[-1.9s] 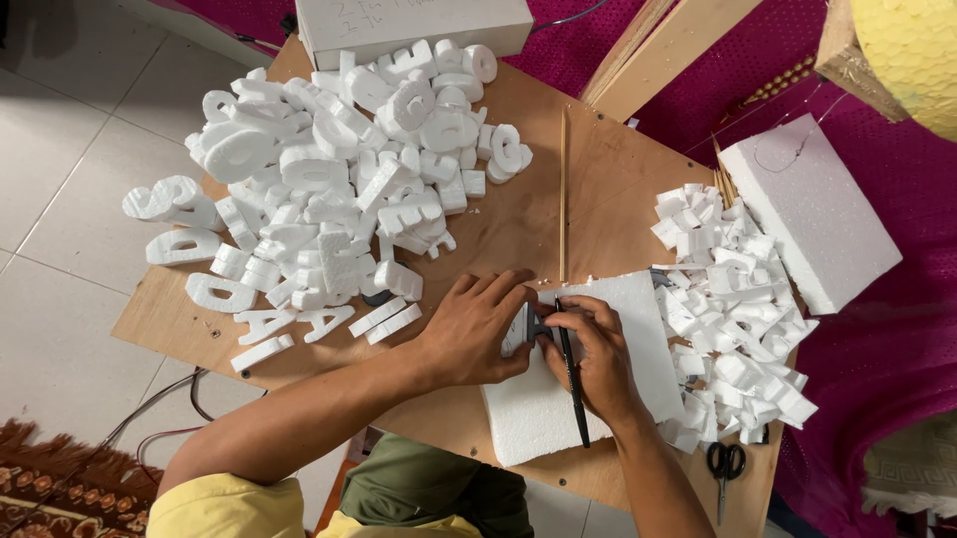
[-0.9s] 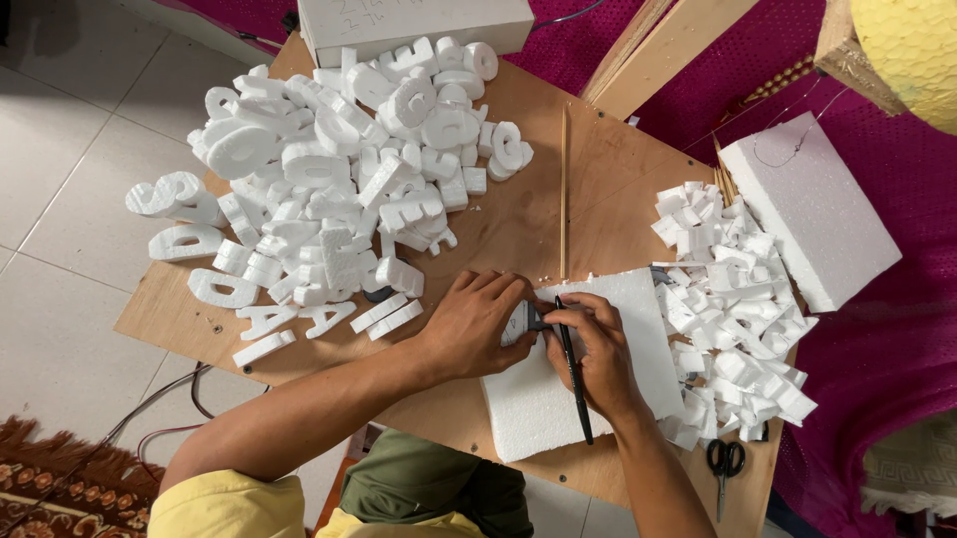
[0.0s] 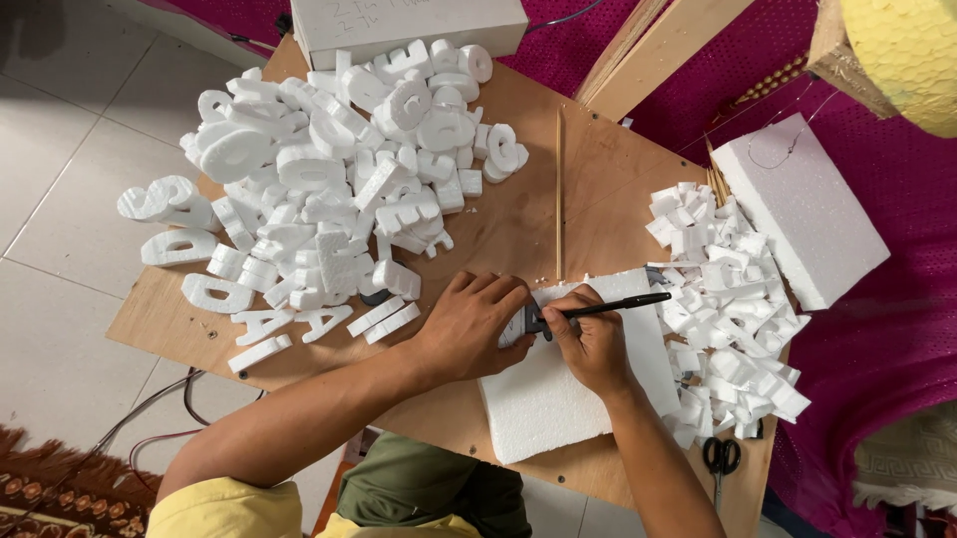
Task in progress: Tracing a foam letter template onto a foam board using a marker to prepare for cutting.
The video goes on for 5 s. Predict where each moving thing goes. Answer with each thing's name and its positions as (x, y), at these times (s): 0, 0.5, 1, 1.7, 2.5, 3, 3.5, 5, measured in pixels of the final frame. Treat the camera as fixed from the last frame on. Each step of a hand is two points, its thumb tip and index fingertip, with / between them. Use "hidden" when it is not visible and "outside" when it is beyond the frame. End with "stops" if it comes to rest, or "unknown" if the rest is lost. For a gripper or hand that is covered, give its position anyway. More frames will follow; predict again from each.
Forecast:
right hand: (549, 306)/(544, 316) (543, 309)/(542, 320) (543, 308)/(542, 319) (544, 303)/(541, 313) (545, 305)/(542, 315) (546, 304)/(542, 316) (545, 304)/(542, 316) (550, 295)/(548, 296)

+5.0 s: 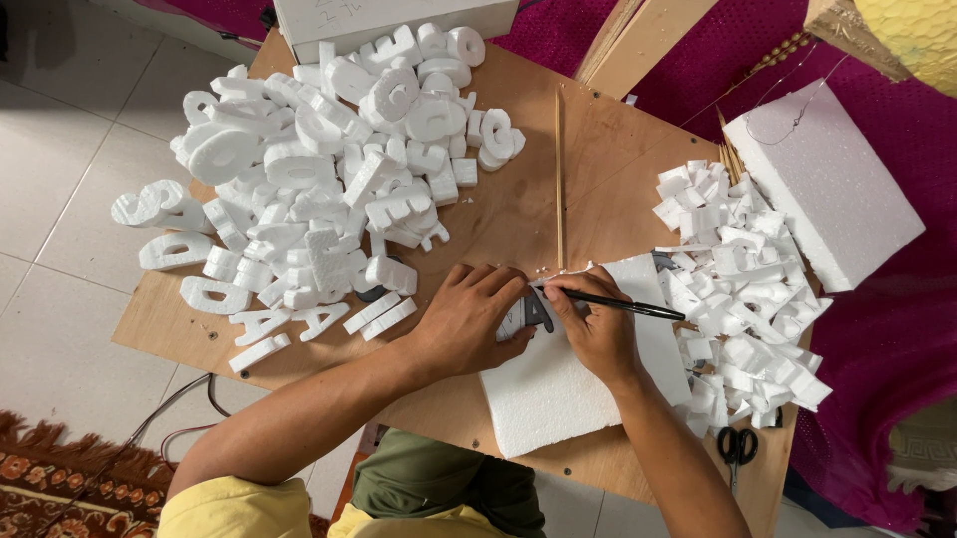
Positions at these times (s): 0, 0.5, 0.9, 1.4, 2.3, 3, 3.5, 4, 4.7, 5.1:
black marker pen: (610, 302) (609, 298) (607, 298) (608, 296) (610, 296) (610, 291) (609, 290) (608, 289) stops

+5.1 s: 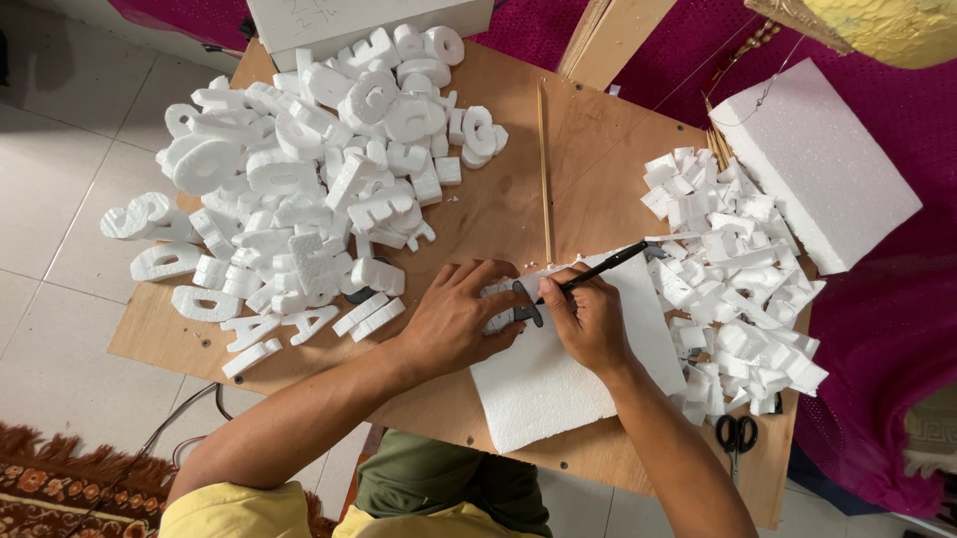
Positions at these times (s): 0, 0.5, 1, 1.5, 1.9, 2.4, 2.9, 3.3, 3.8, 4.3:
black marker pen: (592, 273) (597, 272) (595, 272) (588, 272) (589, 272) (588, 270) (606, 264) (618, 303) (610, 308) (610, 308)
right hand: (542, 282)/(539, 298) (549, 278)/(546, 296) (544, 279)/(543, 296) (541, 278)/(541, 296) (543, 278)/(540, 298) (544, 279)/(543, 300) (558, 274)/(553, 296) (564, 298)/(552, 307) (554, 300)/(548, 308) (553, 302)/(548, 310)

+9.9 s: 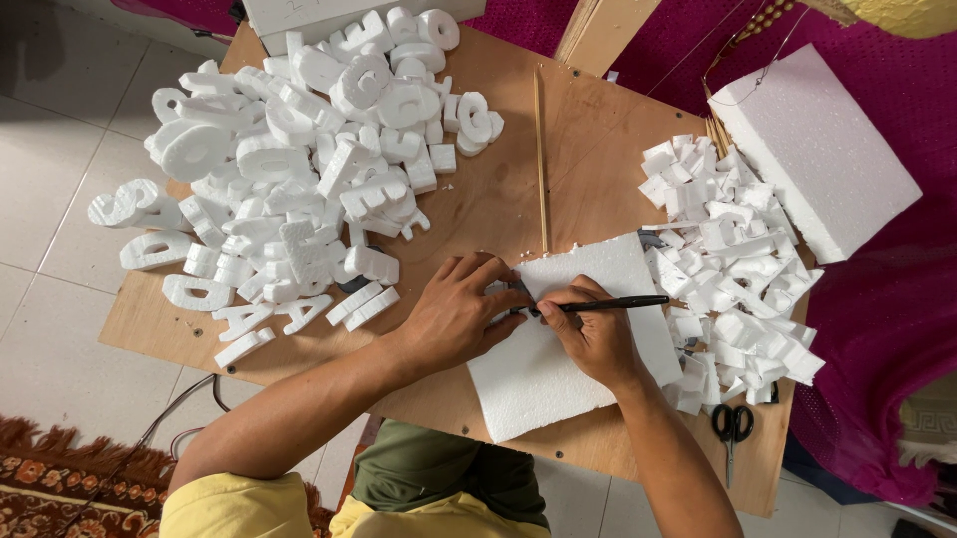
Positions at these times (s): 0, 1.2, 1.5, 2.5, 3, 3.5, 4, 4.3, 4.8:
black marker pen: (601, 305) (602, 298) (622, 314) (597, 309) stops
right hand: (541, 303)/(541, 312) (548, 300)/(546, 313) (562, 295)/(549, 299) (538, 304)/(534, 310) stops

